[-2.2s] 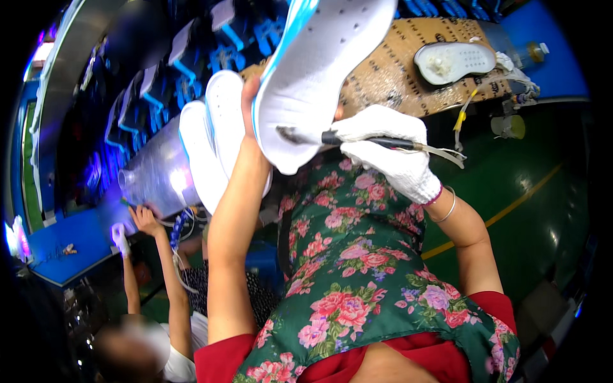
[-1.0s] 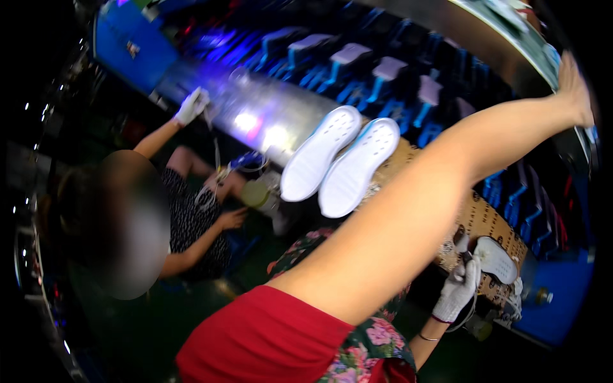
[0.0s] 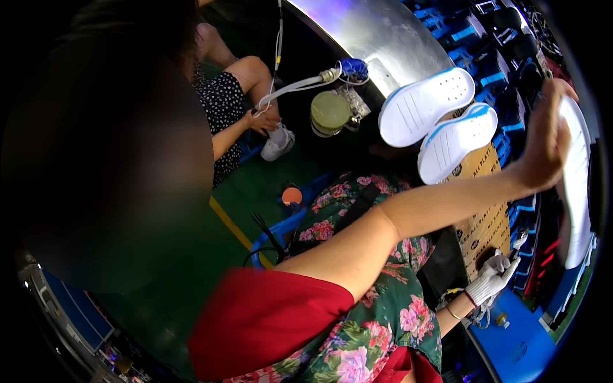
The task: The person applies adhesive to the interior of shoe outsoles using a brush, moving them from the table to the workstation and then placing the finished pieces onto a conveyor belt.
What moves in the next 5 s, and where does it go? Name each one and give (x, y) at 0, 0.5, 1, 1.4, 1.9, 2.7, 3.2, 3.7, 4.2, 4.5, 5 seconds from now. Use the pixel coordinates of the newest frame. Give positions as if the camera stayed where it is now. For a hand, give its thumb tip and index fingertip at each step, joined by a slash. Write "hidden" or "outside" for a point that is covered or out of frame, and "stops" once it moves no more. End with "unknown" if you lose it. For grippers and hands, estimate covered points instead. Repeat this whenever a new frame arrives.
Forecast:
black-handled glue brush: (515, 249) (527, 286) (518, 253) (507, 233) (506, 236) (489, 231) (501, 234) (477, 231) (488, 232) (473, 251) (464, 239)
white outsole with blue trim: (575, 182) (445, 250) (460, 229) (482, 222) (483, 213) (488, 212) (477, 175) (499, 162) (509, 161) (521, 204) (503, 214)
left hand: (565, 129)/(566, 97) (496, 221)/(490, 223) (465, 195)/(477, 230) (481, 180)/(498, 205) (460, 166)/(489, 213) (476, 180)/(485, 192) (460, 135)/(488, 173) (487, 118)/(507, 181) (504, 108)/(518, 178) (538, 150)/(523, 214) (523, 191)/(502, 202)
right hand: (516, 263)/(517, 253) (523, 295)/(530, 282) (515, 272)/(522, 257) (508, 253)/(512, 239) (501, 239)/(510, 235) (485, 235)/(495, 230) (487, 240)/(498, 237) (464, 247)/(477, 237) (472, 239)/(485, 236) (463, 246)/(475, 241) (458, 240)/(466, 237)

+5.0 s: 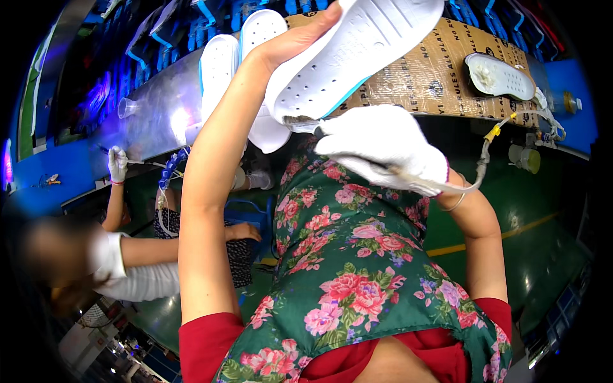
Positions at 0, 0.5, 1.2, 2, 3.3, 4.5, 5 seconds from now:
black-handled glue brush: (340, 139) (400, 73) (380, 74) (352, 59) (366, 115) (325, 156) (359, 140)
white outsole with blue trim: (350, 50) (299, 26) (348, 87) (328, 92) (273, 32) (359, 29) (339, 21)
left hand: outside/(375, 26) (275, 22)/(310, 0) (301, 96)/(354, 77) (294, 109)/(342, 88) (227, 68)/(307, 17) (251, 5)/(358, 17) (258, 26)/(339, 24)
right hand: (342, 145)/(328, 141) (415, 74)/(408, 62) (401, 83)/(393, 69) (346, 75)/(338, 49) (332, 131)/(324, 112) (333, 176)/(322, 163) (356, 142)/(352, 126)

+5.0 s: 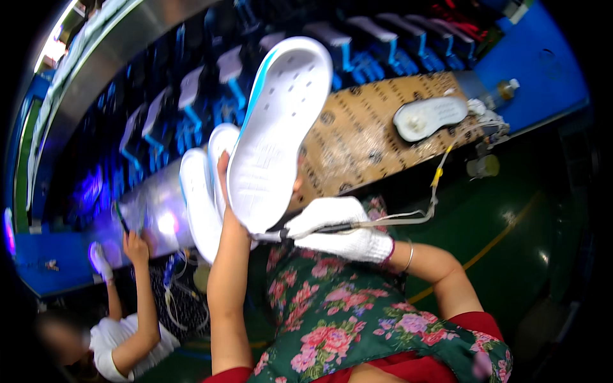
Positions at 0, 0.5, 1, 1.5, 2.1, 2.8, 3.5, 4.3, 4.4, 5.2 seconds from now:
black-handled glue brush: (308, 231) (358, 177) (390, 152) (368, 158) (396, 121) (293, 190) (267, 218) (265, 246) (265, 251) (276, 229)
white outsole with blue trim: (276, 134) (299, 142) hidden hidden hidden hidden hidden hidden hidden hidden
white outsole with blue trim: hidden outside outside outside (138, 78) (291, 225) (277, 208) (219, 182) (217, 183) (228, 165)
left hand: (217, 151)/(277, 133) (244, 158)/(299, 134) outside outside (58, 127)/(53, 109) (247, 216)/(311, 204) (235, 207)/(287, 176) (181, 200)/(246, 161) (178, 199)/(244, 160) (175, 158)/(247, 124)
right hand: (306, 232)/(300, 222) (364, 182)/(360, 169) (398, 154)/(397, 146) (373, 155)/(370, 150) (405, 122)/(402, 114) (299, 200)/(290, 183) (278, 233)/(260, 224) (277, 253)/(262, 244) (276, 260)/(262, 250) (280, 250)/(269, 244)

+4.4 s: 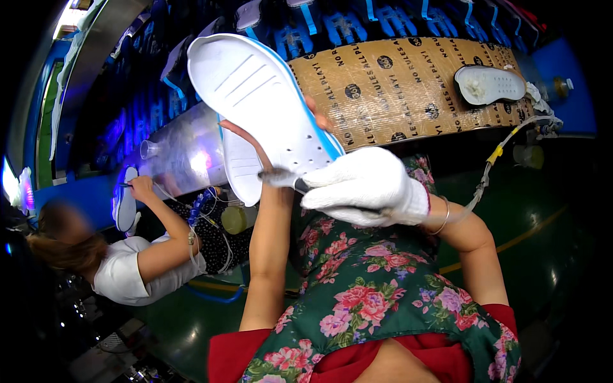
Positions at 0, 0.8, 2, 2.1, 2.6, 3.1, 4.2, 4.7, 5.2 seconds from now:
black-handled glue brush: (314, 189) (330, 165) (372, 113) (371, 116) (365, 98) (332, 114) (342, 127) (331, 166) (348, 151)
white outsole with blue trim: (266, 110) (282, 91) (318, 135) (330, 152) (329, 114) (333, 124) (279, 74) (290, 65) (324, 70)
left hand: (218, 126)/(301, 88) (220, 80)/(306, 52) (270, 129)/(313, 106) (291, 145)/(338, 130) (290, 136)/(343, 107) (305, 141)/(339, 120) (247, 107)/(313, 59) (240, 100)/(313, 47) (246, 74)/(351, 59)
right hand: (324, 201)/(311, 187) (331, 191)/(321, 181) (383, 110)/(379, 102) (380, 113)/(377, 105) (370, 115)/(365, 93) (340, 126)/(330, 109) (338, 153)/(328, 137) (338, 176)/(331, 168) (351, 176)/(342, 164)

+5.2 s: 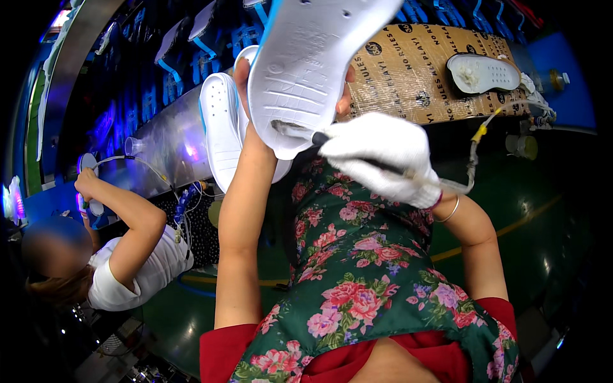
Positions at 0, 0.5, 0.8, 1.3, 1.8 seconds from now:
black-handled glue brush: (333, 144) (322, 176) (358, 136) (449, 137) (428, 94)
white outsole with blue trim: (306, 57) (342, 55) (322, 63) (324, 50) hidden
left hand: (223, 65)/(337, 46) (237, 52)/(349, 49) (258, 63)/(332, 56) (249, 94)/(334, 43) unknown
right hand: (337, 170)/(327, 158) (335, 191)/(324, 182) (362, 151)/(357, 135) (456, 145)/(454, 130) (434, 96)/(432, 87)

